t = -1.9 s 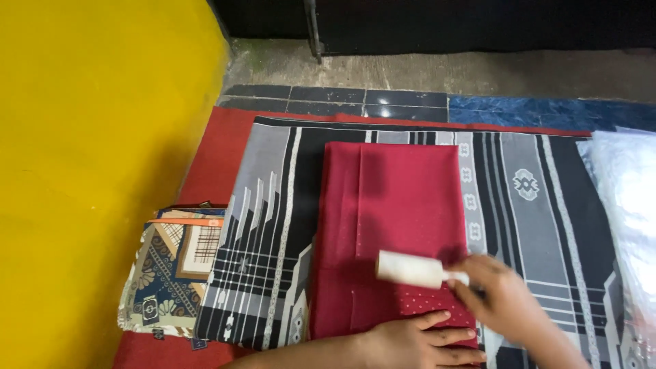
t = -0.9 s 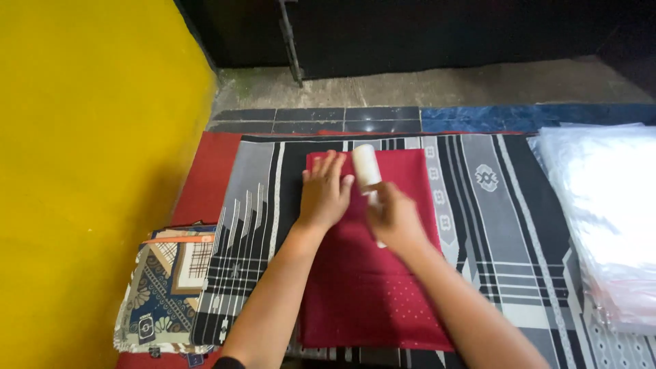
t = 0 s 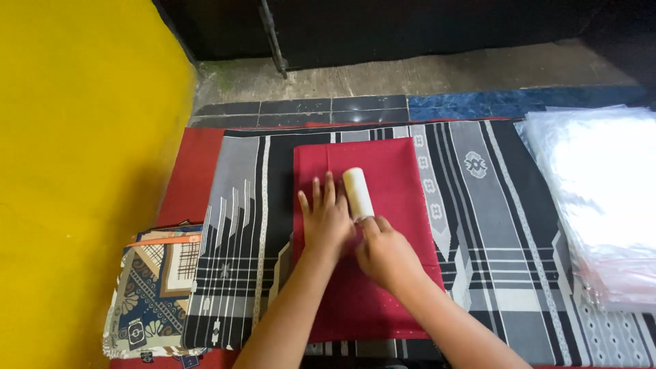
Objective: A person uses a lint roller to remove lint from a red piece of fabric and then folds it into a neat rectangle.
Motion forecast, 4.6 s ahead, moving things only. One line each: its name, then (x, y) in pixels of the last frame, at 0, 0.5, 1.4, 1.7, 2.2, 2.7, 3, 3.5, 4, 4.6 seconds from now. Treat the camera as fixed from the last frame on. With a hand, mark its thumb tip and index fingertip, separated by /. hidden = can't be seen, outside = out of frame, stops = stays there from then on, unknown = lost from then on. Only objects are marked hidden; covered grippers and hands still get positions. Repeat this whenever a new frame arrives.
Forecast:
white lint roller: (358, 195) (438, 196) (444, 242) (368, 269) (424, 274) (439, 297) (462, 237) (458, 232) stops
left hand: (346, 217)/(341, 182) (348, 214)/(342, 189) (356, 259)/(347, 226) (361, 291)/(346, 257) (366, 299)/(353, 262) (370, 319)/(359, 279) (385, 341)/(375, 318) (367, 322)/(364, 324) (340, 348)/(343, 320) (315, 312)/(332, 293)
right hand: (366, 244)/(363, 225) (431, 242)/(437, 226) (441, 304)/(441, 280) (380, 329)/(370, 304) (426, 339)/(421, 314) (444, 362)/(436, 337) (471, 294)/(468, 279) (451, 361)/(419, 323) (447, 328)/(432, 313) (444, 321)/(447, 317)

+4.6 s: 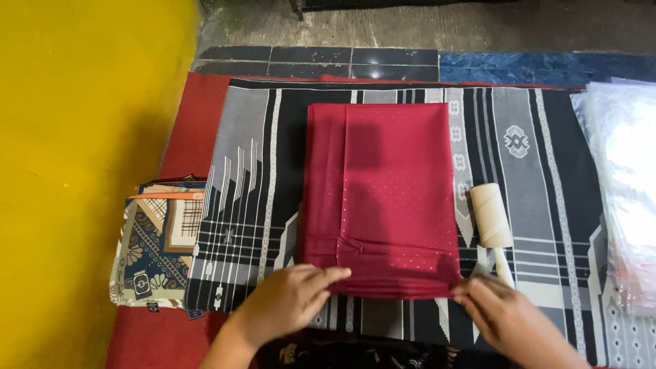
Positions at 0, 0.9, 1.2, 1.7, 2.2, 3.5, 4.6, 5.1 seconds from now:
white lint roller: (492, 216) (492, 216) (492, 216) (492, 216) (492, 216) (488, 226) (468, 278) (462, 288)
red dotted fabric: (380, 203) (382, 167) (384, 169) (382, 203) (383, 222) stops
left hand: (325, 285)/(345, 268) (332, 182)/(325, 157) (336, 230)/(339, 223) (330, 274)/(332, 269) (329, 305)/(328, 300) (377, 285)/(363, 237) stops
right hand: (460, 302)/(463, 299) (428, 198)/(431, 191) (426, 229)/(429, 225) (432, 285)/(439, 275) (429, 313)/(435, 298) (483, 291)/(489, 275) (465, 339)/(467, 323) (460, 343)/(464, 342)

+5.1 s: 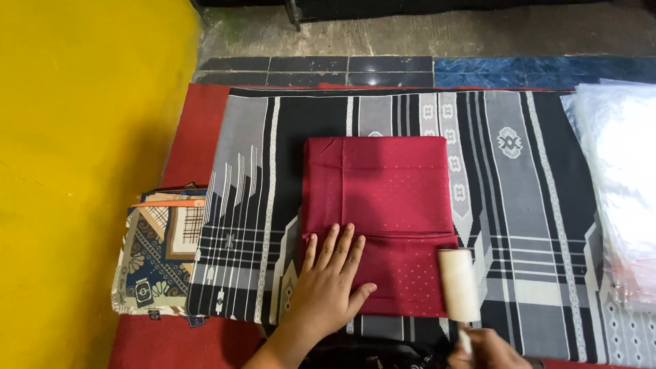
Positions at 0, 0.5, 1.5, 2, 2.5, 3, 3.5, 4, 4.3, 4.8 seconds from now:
white lint roller: (458, 286) (343, 269) (466, 250) (333, 260) (397, 256) (364, 270) (363, 284) (449, 256) (368, 278) (438, 230)
left hand: (375, 285)/(360, 238) (263, 240)/(280, 212) (350, 269)/(350, 252) (312, 227)/(317, 221) (316, 228)/(316, 224) (317, 230)/(315, 224) (319, 229)/(316, 225) (316, 229)/(314, 225) (319, 227)/(316, 223) (322, 218)/(321, 204)
right hand: (460, 342)/(464, 341) (356, 330)/(353, 311) (459, 317)/(468, 302) (347, 323)/(341, 299) (413, 322)/(411, 299) (386, 336)/(379, 313) (387, 347)/(380, 333) (446, 327)/(451, 308) (391, 342)/(387, 323) (440, 296)/(447, 274)

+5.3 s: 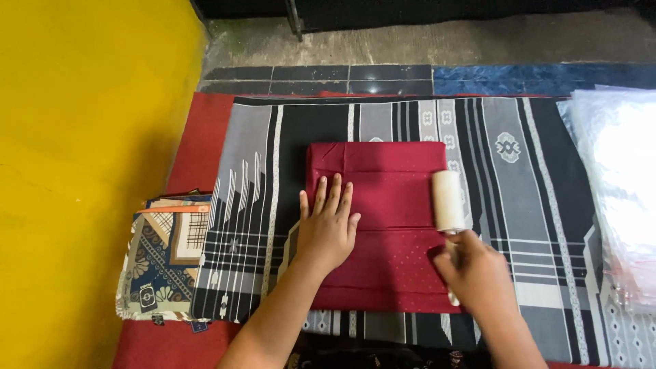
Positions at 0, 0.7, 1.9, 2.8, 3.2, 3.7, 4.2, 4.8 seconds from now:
white lint roller: (447, 201) (455, 186) (496, 169) stops
red dotted fabric: (380, 225) (380, 225) (371, 225) (379, 244) (381, 229) stops
left hand: (356, 216)/(348, 184) (356, 215)/(348, 184) (357, 318)/(340, 296) (318, 292)/(326, 279) (324, 223)/(315, 187) (363, 238)/(360, 212) (358, 245)/(343, 205) (319, 220)/(307, 189)
right hand: (445, 258)/(452, 240) (447, 241)/(454, 228) (419, 329)/(419, 304) (457, 274)/(455, 275) (442, 230)/(450, 196) (389, 237)/(384, 204) (396, 254)/(405, 210) (402, 247)/(407, 210)

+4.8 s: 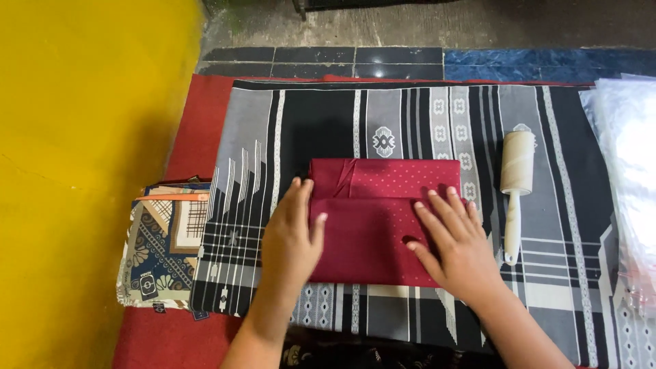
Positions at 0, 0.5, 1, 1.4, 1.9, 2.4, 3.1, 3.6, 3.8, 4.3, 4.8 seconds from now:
white lint roller: (518, 164) (518, 164) (511, 164) (388, 235) (376, 251) (428, 233) (393, 244) (432, 237) (378, 248) (384, 245) (454, 234)
left hand: (322, 214)/(310, 181) (361, 239)/(348, 201) (363, 239)/(351, 201) (361, 239)/(348, 201) (357, 239)/(351, 202) (358, 238)/(349, 197) (357, 238)/(351, 201) (358, 239)/(352, 204) (356, 240)/(351, 204) (355, 239)/(352, 202) (357, 237)/(357, 204)
right hand: (409, 243)/(416, 204) (379, 277)/(382, 226) (505, 233)/(526, 200) (401, 313)/(402, 278) (393, 325)/(386, 290) (427, 310)/(434, 274) (403, 311)/(406, 291) (432, 302)/(440, 287) (392, 309)/(396, 289) (396, 309)/(400, 290) (452, 295)/(461, 275)

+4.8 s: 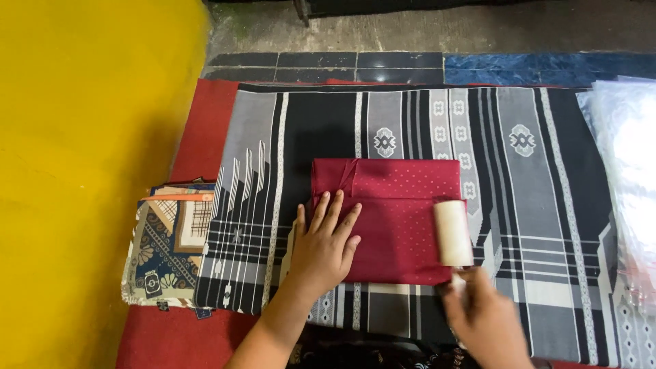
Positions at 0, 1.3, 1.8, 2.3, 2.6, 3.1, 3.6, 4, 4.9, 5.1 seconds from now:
white lint roller: (453, 234) (466, 258) (417, 229) (397, 228) (355, 228) (351, 231) (353, 225) (379, 221) (335, 229) (374, 224)
left hand: (358, 237)/(358, 205) (354, 234)/(355, 204) (355, 236)/(352, 203) (324, 209)/(327, 206) (316, 203)/(322, 189) (312, 201)/(317, 189) (310, 202)/(318, 191) (310, 201)/(317, 189) (307, 210)/(319, 195) (315, 205)/(318, 192)
right hand: (452, 295)/(461, 275) (469, 321)/(476, 306) (427, 291)/(431, 270) (401, 286)/(408, 268) (359, 284)/(365, 266) (351, 293)/(354, 270) (355, 283)/(361, 265) (381, 282)/(385, 256) (344, 289)/(346, 267) (384, 289)/(389, 262)

